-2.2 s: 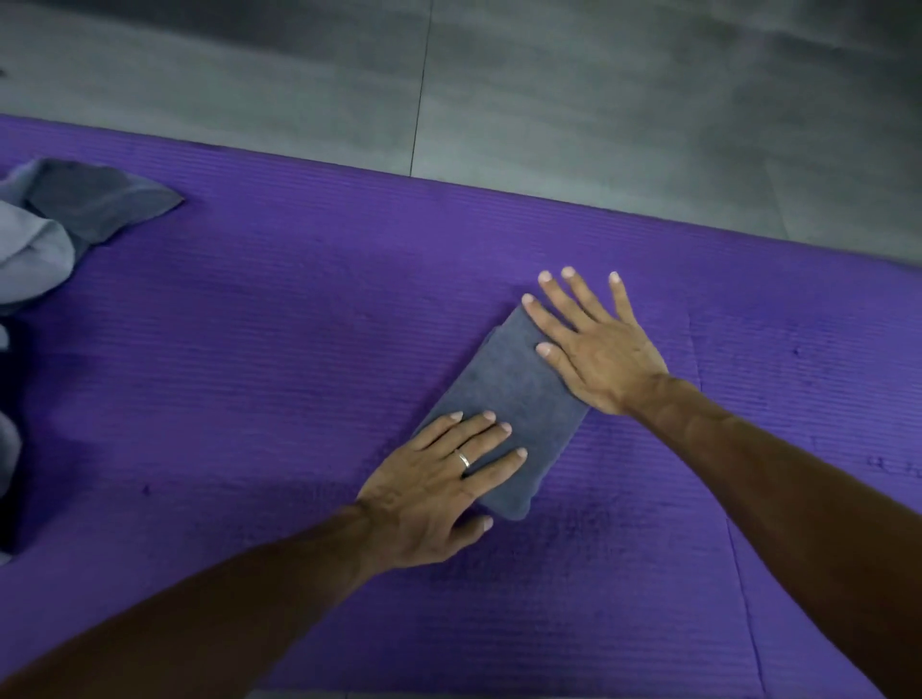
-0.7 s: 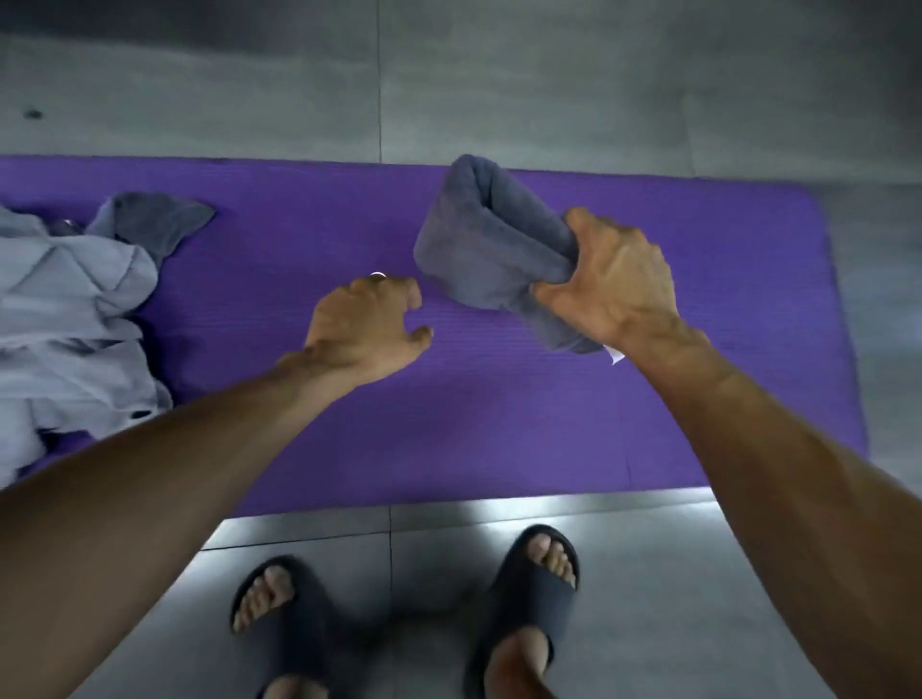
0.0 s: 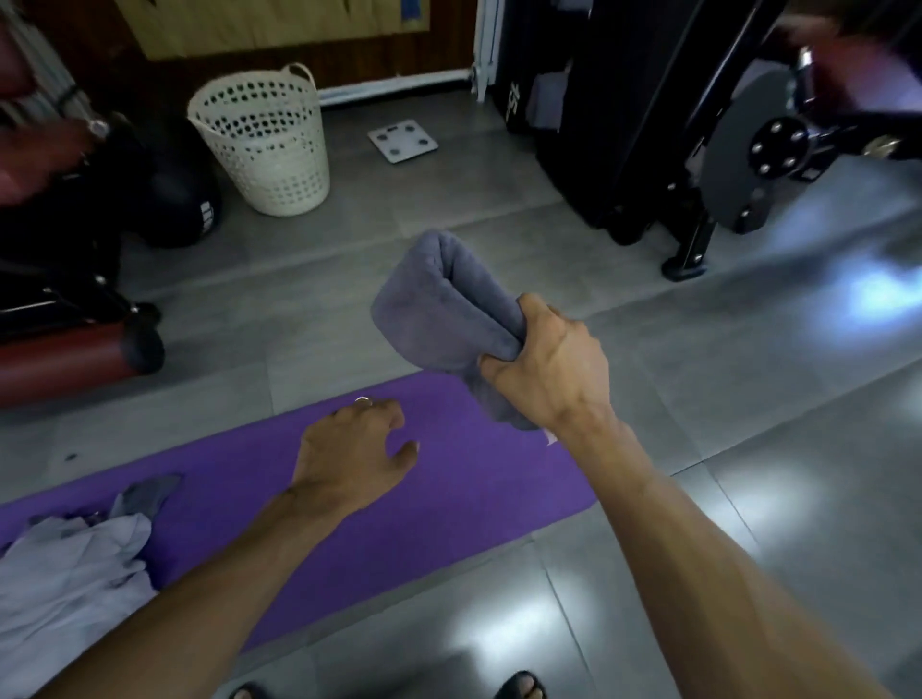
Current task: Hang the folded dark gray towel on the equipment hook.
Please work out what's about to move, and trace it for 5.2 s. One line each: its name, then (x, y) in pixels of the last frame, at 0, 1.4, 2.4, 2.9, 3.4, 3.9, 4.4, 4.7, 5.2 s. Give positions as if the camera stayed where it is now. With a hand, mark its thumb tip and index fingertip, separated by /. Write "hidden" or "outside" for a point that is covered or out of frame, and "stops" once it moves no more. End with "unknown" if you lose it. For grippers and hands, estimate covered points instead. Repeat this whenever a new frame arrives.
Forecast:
dark gray towel: (454, 320) (644, 59) (577, 54) (589, 84) (588, 91) (579, 106) (587, 99) stops
left hand: (419, 436)/(402, 418) (758, 5)/(738, 7) outside outside outside outside outside outside outside
right hand: (490, 349)/(518, 333) outside outside outside outside outside outside outside outside

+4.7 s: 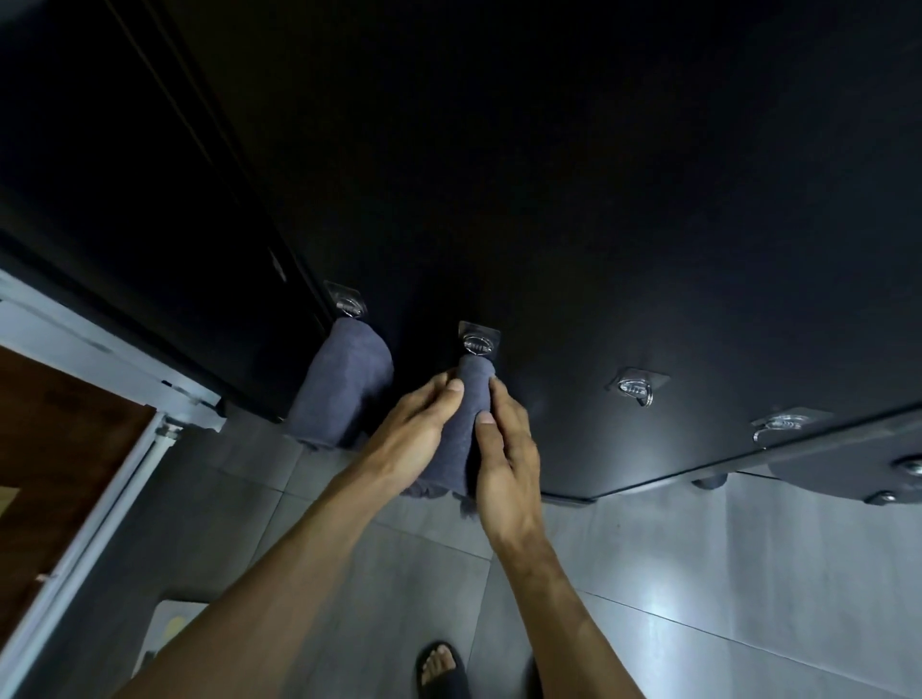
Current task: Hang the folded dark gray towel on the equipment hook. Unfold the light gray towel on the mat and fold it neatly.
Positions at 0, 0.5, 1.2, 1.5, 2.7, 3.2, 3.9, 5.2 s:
dark gray towel: (461, 429) (470, 435) (412, 438) stops
left hand: (459, 381)/(468, 375) (460, 385)/(449, 358) (441, 638)/(377, 592) outside unknown
right hand: (484, 412)/(487, 373) (494, 408)/(506, 373) (371, 466)/(326, 376) outside unknown

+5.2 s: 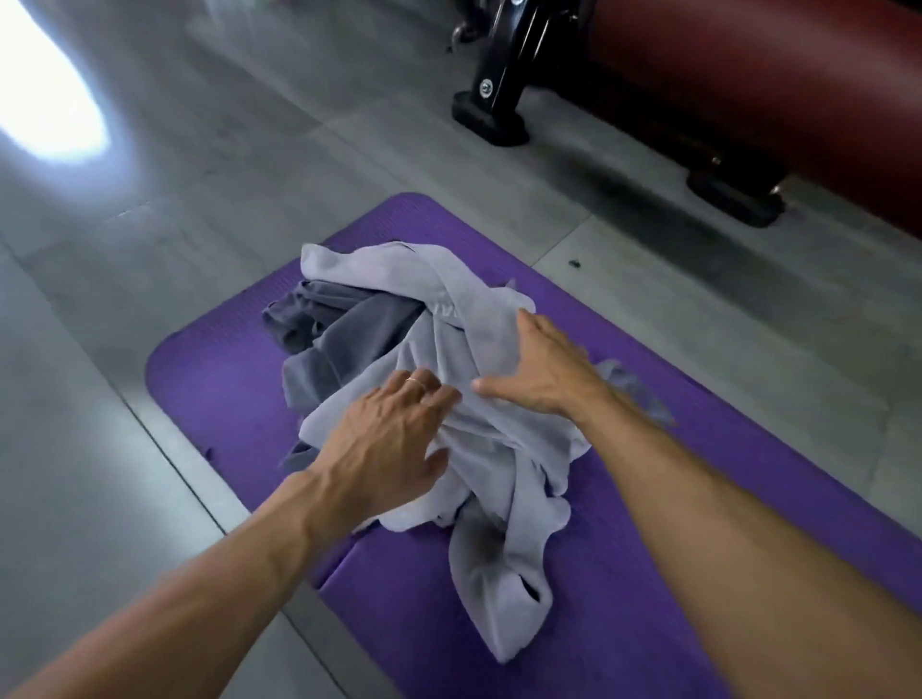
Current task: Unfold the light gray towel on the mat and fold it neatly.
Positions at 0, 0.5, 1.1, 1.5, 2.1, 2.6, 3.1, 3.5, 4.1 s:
light gray towel with logo: (483, 411) (546, 401) outside outside outside outside outside outside outside
left hand: (446, 453)/(452, 403) (531, 388)/(550, 382) outside outside outside outside outside outside (740, 674)/(748, 628)
right hand: (475, 383)/(516, 320) (661, 331)/(653, 345) outside outside outside outside outside outside outside

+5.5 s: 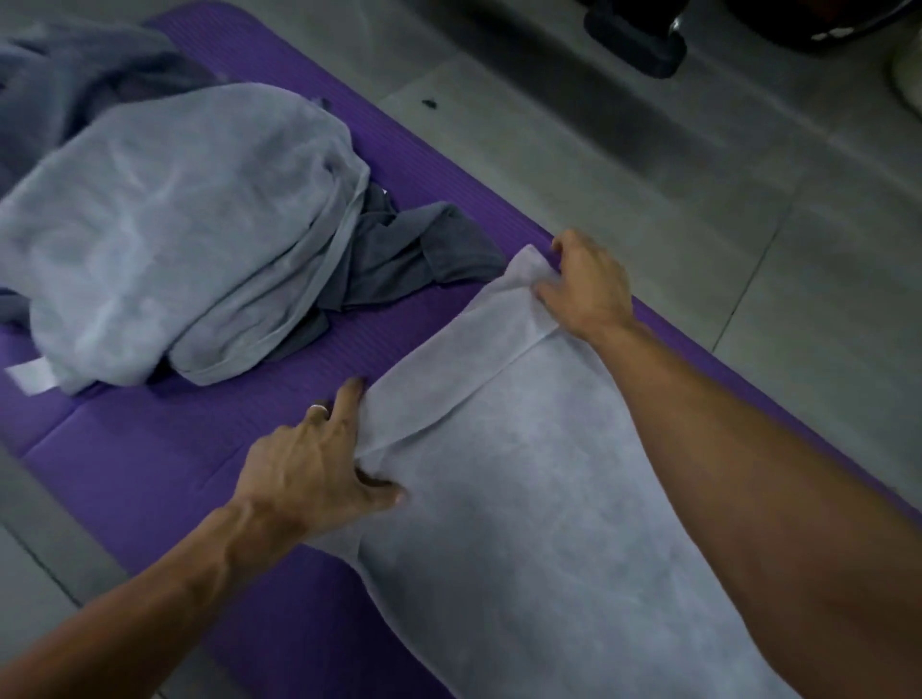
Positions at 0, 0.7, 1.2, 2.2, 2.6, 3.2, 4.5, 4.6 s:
light gray towel with logo: (533, 519) (607, 570) (683, 626) (648, 592) (662, 586) (771, 661) (754, 676) (775, 686)
left hand: (411, 487)/(360, 379) (355, 579)/(387, 500) outside/(480, 678) (639, 539)/(650, 480) (760, 593)/(766, 542) outside/(901, 618) outside/(921, 617) outside/(913, 661)
right hand: (541, 283)/(553, 256) (503, 417)/(490, 396) outside (730, 526)/(754, 491) (845, 651)/(857, 605) outside outside outside

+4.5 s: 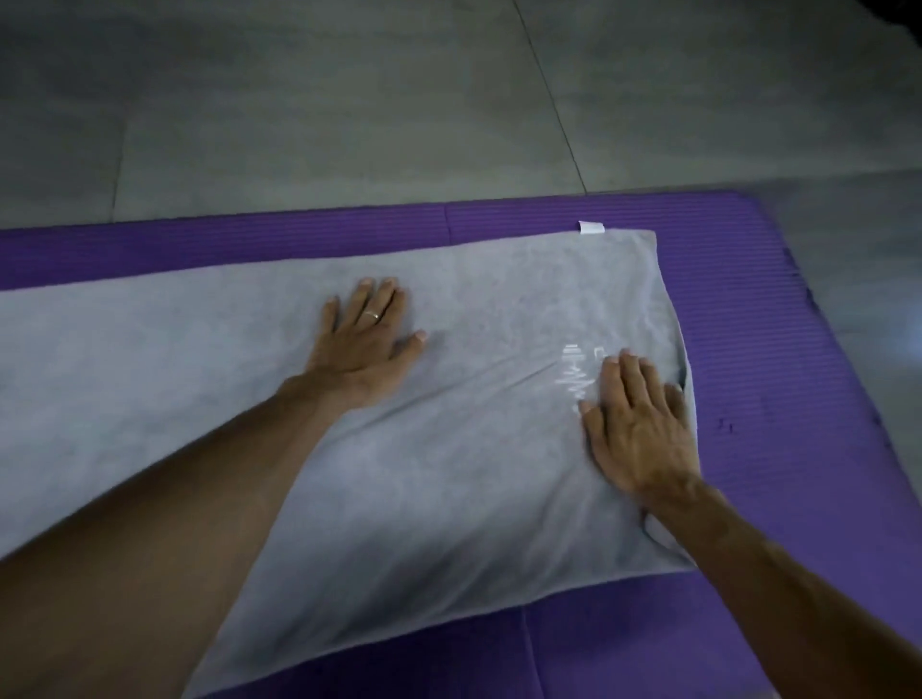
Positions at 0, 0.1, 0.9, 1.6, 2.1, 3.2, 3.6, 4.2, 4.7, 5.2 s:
light gray towel with logo: (288, 447) (267, 447) (236, 476) (390, 440) (414, 432) (316, 447) (176, 485) outside outside outside
left hand: (418, 332)/(397, 286) (406, 378)/(385, 325) (401, 602)/(387, 501) (547, 457)/(523, 393) (555, 448)/(528, 390) (519, 385)/(501, 347) (240, 462)/(254, 468) outside outside outside
right hand: (593, 405)/(618, 372) (558, 442)/(568, 403) (536, 600)/(543, 554) (609, 422)/(620, 375) (639, 271)/(646, 237) (583, 283)/(573, 272) (385, 242)/(390, 243) outside outside outside

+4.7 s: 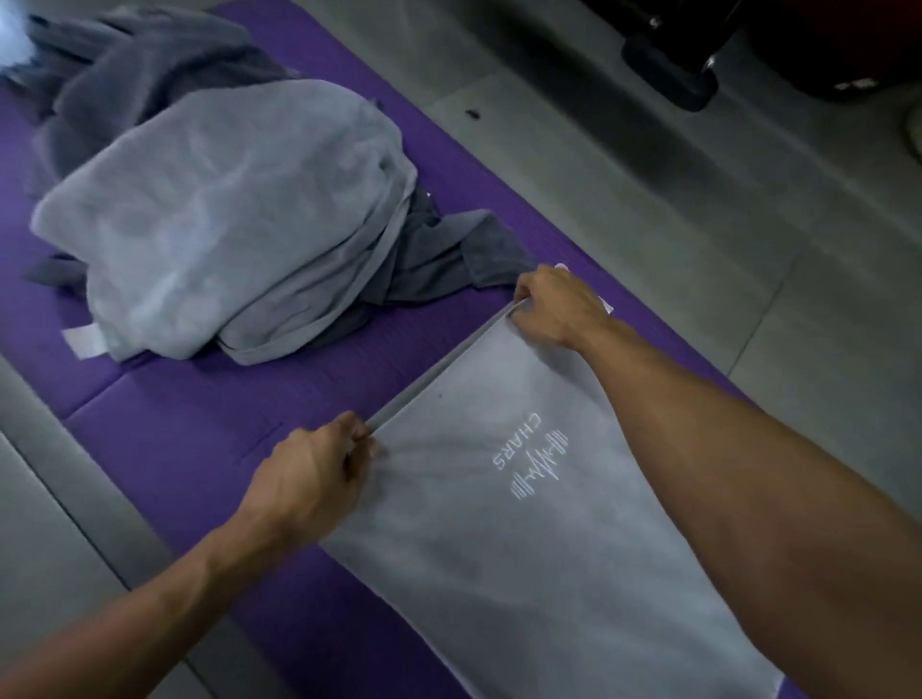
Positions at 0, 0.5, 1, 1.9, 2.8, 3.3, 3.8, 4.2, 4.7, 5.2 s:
light gray towel with logo: (547, 526) (554, 502) (538, 500) (547, 498) (608, 541) (622, 558) (651, 620) (636, 635) (559, 563) (554, 535)
left hand: (368, 433)/(367, 441) (455, 461)/(446, 407) (514, 454)/(507, 404) (655, 570)/(659, 502) outside outside outside (680, 676)/(676, 695) (469, 504)/(451, 504) (518, 498)/(504, 438)
right hand: (522, 310)/(518, 309) (462, 393)/(460, 352) (534, 368)/(538, 337) (700, 538)/(705, 499) (763, 634)/(751, 566) (809, 646)/(801, 575) (908, 669)/(879, 641) (835, 548)/(828, 518) (627, 373)/(622, 349) (537, 429)/(525, 388)

